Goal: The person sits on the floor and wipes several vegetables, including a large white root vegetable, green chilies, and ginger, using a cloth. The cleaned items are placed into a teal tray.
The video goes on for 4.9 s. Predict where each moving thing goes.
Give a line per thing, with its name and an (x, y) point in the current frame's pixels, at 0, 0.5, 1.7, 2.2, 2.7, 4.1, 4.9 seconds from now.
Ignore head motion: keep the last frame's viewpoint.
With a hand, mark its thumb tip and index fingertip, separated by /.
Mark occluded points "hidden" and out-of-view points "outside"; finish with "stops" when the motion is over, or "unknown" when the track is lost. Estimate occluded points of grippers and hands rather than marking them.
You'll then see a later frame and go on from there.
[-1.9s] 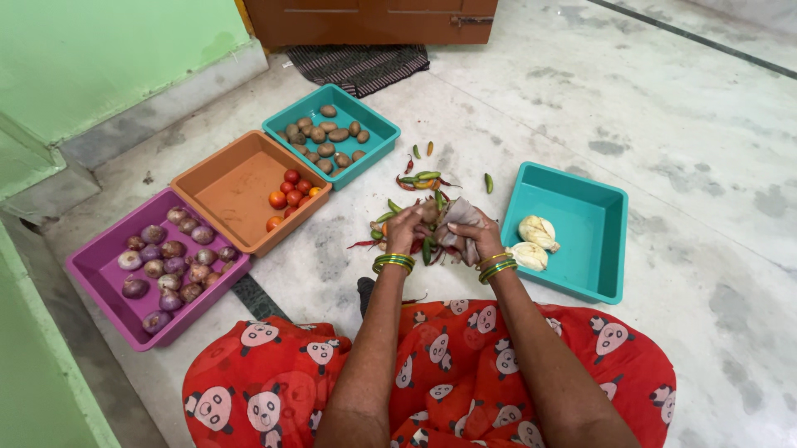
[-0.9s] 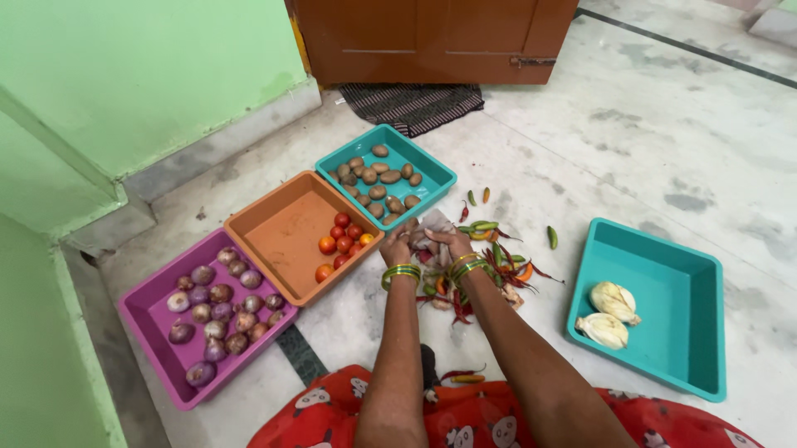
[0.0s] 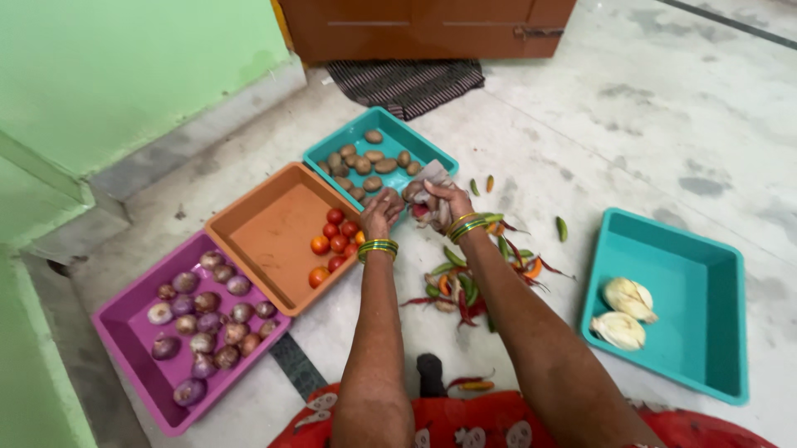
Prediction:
grey patterned wiping cloth: (427, 195) (509, 257) (558, 305) (577, 337) (592, 343) (586, 344) (577, 347)
small brown potato: (389, 199) (376, 212) stops
long green chili: hidden hidden hidden (537, 286) (581, 304) (579, 309) (564, 302)
left hand: (387, 200)/(388, 190) (451, 268)/(453, 259) (494, 297)/(487, 274) (531, 305)/(531, 272) (553, 324)/(567, 304) (560, 324)/(572, 305) (554, 319)/(557, 301)
right hand: (429, 182)/(429, 191) (509, 240)/(504, 239) (563, 294)/(552, 294) (584, 331)/(575, 303) (591, 335)/(592, 311) (586, 336)/(587, 310) (572, 343)/(573, 318)

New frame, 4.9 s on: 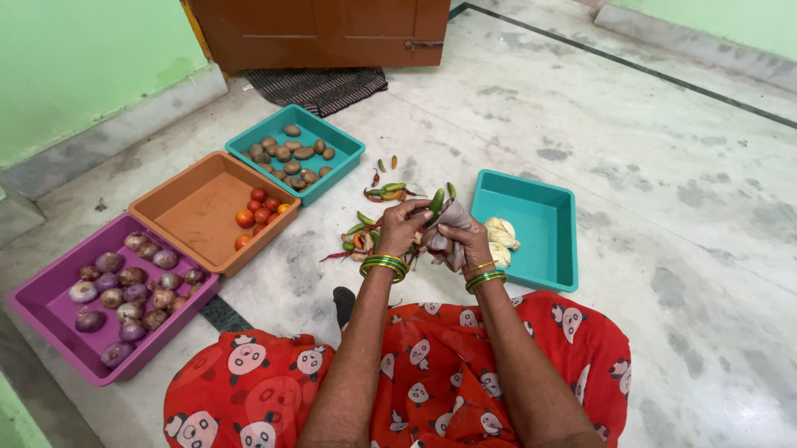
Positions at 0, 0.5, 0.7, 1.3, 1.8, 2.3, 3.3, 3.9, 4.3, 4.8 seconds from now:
grey patterned wiping cloth: (447, 233) (444, 232) (444, 233) (441, 233) (446, 230) (453, 229) (444, 232) (445, 240) (454, 252) (451, 262)
long green chili: (436, 203) (430, 202) (428, 200) (427, 201) (434, 207) (441, 213) (432, 206) (431, 218) (436, 245) (431, 252)
left hand: (430, 215)/(432, 205) (429, 215)/(428, 203) (428, 212)/(427, 201) (424, 211)/(426, 199) (429, 217)/(433, 205) (429, 224)/(436, 209) (426, 219)/(426, 213) (428, 230)/(426, 221) (435, 250)/(432, 243) (431, 257)/(428, 253)
right hand: (442, 228)/(443, 213) (436, 231)/(439, 214) (435, 232)/(439, 215) (432, 233)/(436, 216) (440, 228)/(443, 213) (449, 224)/(451, 210) (439, 229)/(440, 218) (440, 239)/(443, 228) (456, 252)/(463, 242) (456, 271)/(458, 261)

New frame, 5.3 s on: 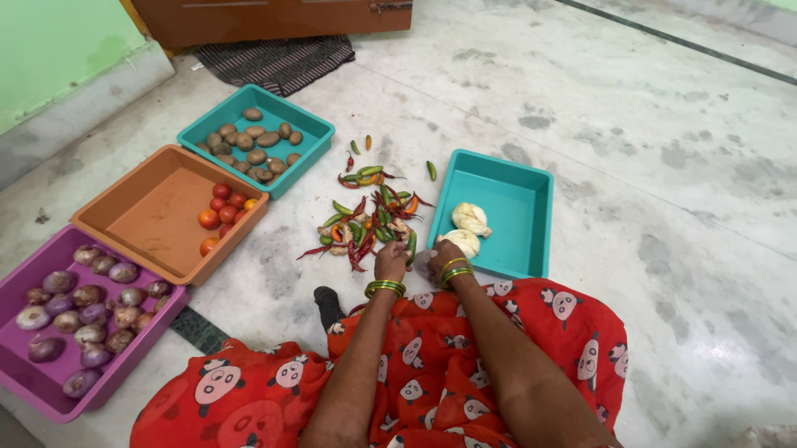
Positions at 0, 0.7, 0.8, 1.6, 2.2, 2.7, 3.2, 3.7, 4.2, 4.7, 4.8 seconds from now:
grey patterned wiping cloth: (423, 264) (418, 247) (409, 240) (441, 231) (434, 237) (430, 238) (422, 233) (426, 237) (422, 237) (420, 242) (422, 244)
long green chili: (411, 245) (393, 221) (386, 219) hidden hidden hidden hidden hidden hidden hidden hidden
large white vegetable: (470, 219) (470, 219) (470, 219) (460, 211) (467, 189) (451, 184) stops
large white vegetable: (463, 243) (463, 243) (463, 243) (463, 243) (463, 243) (463, 243) (463, 243) (466, 242) (483, 200) (478, 194) (479, 193)
left hand: (410, 251)/(407, 246) (395, 229)/(392, 225) (390, 230)/(389, 225) (431, 194)/(432, 197) (426, 202)/(428, 203) (421, 203)/(424, 204) (410, 201)/(414, 200) (412, 202)/(415, 200) (412, 204)/(414, 202) (410, 209)/(414, 210) (412, 211)/(415, 210)
right hand: (432, 264)/(434, 252) (418, 248)/(410, 222) (409, 243)/(401, 214) (449, 229)/(459, 203) (463, 183)/(468, 190) (456, 193)/(462, 185) (460, 204)/(464, 192) (464, 255)/(448, 238) (482, 208)/(470, 193) (481, 196)/(502, 185) (473, 203)/(498, 183)

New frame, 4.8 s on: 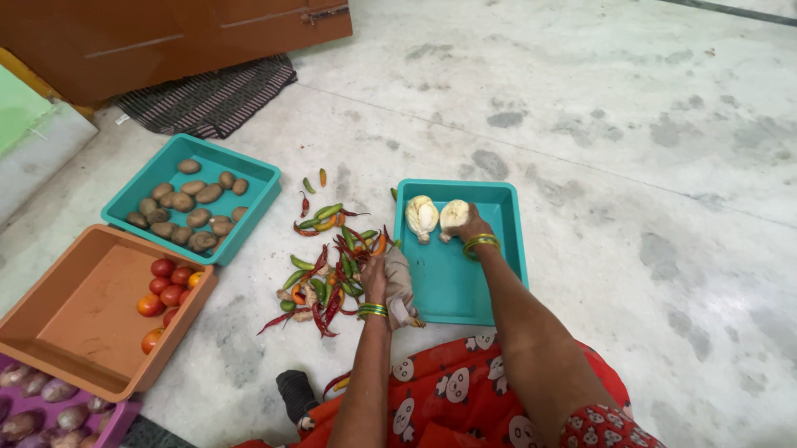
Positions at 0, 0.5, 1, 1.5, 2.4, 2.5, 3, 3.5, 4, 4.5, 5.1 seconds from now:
grey patterned wiping cloth: (398, 286) (397, 284) (408, 279) (424, 300) (436, 306) (428, 305) (347, 313) (322, 312) (327, 285) (290, 271) (316, 249)
long green chili: hidden hidden hidden (398, 270) (409, 304) hidden hidden hidden hidden hidden hidden
left hand: (381, 252)/(385, 248) (378, 253)/(383, 252) (378, 253)/(377, 254) (393, 275)/(390, 267) (389, 298)/(389, 287) (380, 290)/(380, 279) (335, 294)/(311, 271) (302, 297)/(275, 279) (303, 265)/(276, 244) (270, 254)/(246, 234) (302, 231)/(285, 211)
right hand: (449, 229)/(474, 200) (459, 226)/(479, 197) (395, 265)/(392, 250) (409, 277)/(414, 271) (433, 266)/(430, 278) (430, 264)/(417, 274) (362, 285)/(348, 282) (401, 407)/(413, 391) (440, 301)/(445, 289) (439, 399)/(433, 385) (507, 353)/(519, 350)

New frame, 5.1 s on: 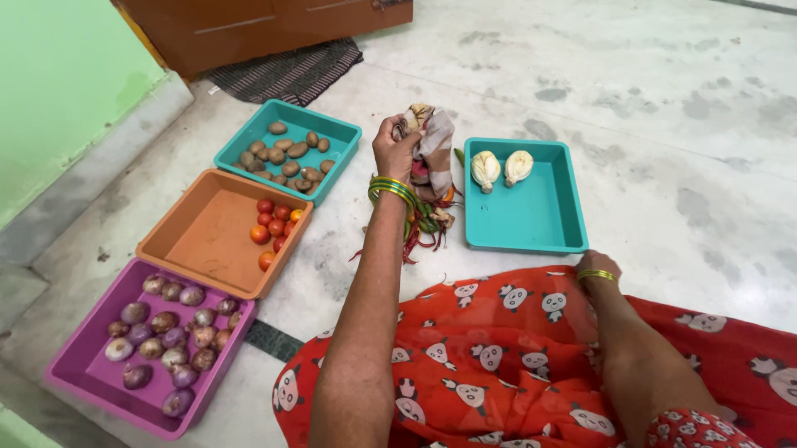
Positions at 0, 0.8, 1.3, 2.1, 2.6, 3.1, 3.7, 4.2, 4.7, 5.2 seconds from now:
grey patterned wiping cloth: (430, 149) (411, 135) (400, 143) (439, 158) (435, 150) (402, 165) (379, 167) (407, 173) (428, 177) (435, 177)
left hand: (422, 132)/(408, 118) (403, 119)/(388, 103) (390, 125)/(375, 109) (430, 141)/(418, 126) (424, 139)/(411, 125) (390, 146)/(385, 136) (358, 160)/(357, 148) (384, 144)/(385, 135) (407, 139)/(402, 128) (406, 171)/(414, 151)
right hand: (569, 263)/(579, 263) (580, 318)/(580, 318) (531, 282)/(528, 275) (534, 318)/(539, 320) (488, 210)/(486, 208) (406, 151)/(416, 134) (397, 158)/(393, 145) (438, 164)/(430, 164) (459, 164)/(441, 161) (451, 174)/(446, 166)

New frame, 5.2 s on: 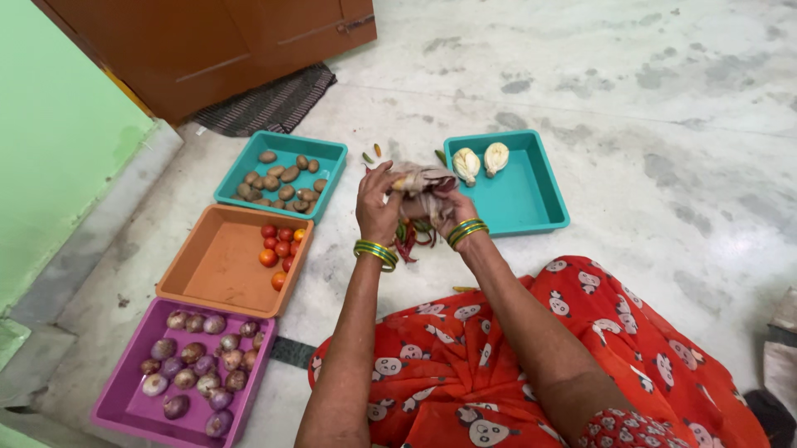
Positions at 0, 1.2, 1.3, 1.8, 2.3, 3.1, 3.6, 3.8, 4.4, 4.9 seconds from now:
grey patterned wiping cloth: (422, 193) (473, 215) (471, 227) (453, 239) (452, 243) (459, 218) (465, 208) (467, 207) (437, 186) (417, 188)
piece of ginger: hidden hidden hidden hidden (395, 245) (409, 269) (423, 284) stops
left hand: (395, 192)/(399, 174) (393, 245)/(395, 239) (393, 247)/(396, 240) (392, 244)/(393, 237) (396, 251)/(389, 248) (397, 253)/(398, 243) (397, 235)/(401, 224) (392, 243)/(394, 226) (391, 186)/(382, 164) (403, 181)/(394, 155)
right hand: (437, 188)/(430, 179) (479, 216)/(478, 209) (473, 226)/(473, 215) (455, 240)/(456, 232) (458, 241)/(456, 238) (471, 218)/(473, 221) (476, 210)/(479, 212) (479, 210)/(480, 212) (452, 195)/(450, 171) (426, 198)/(423, 152)

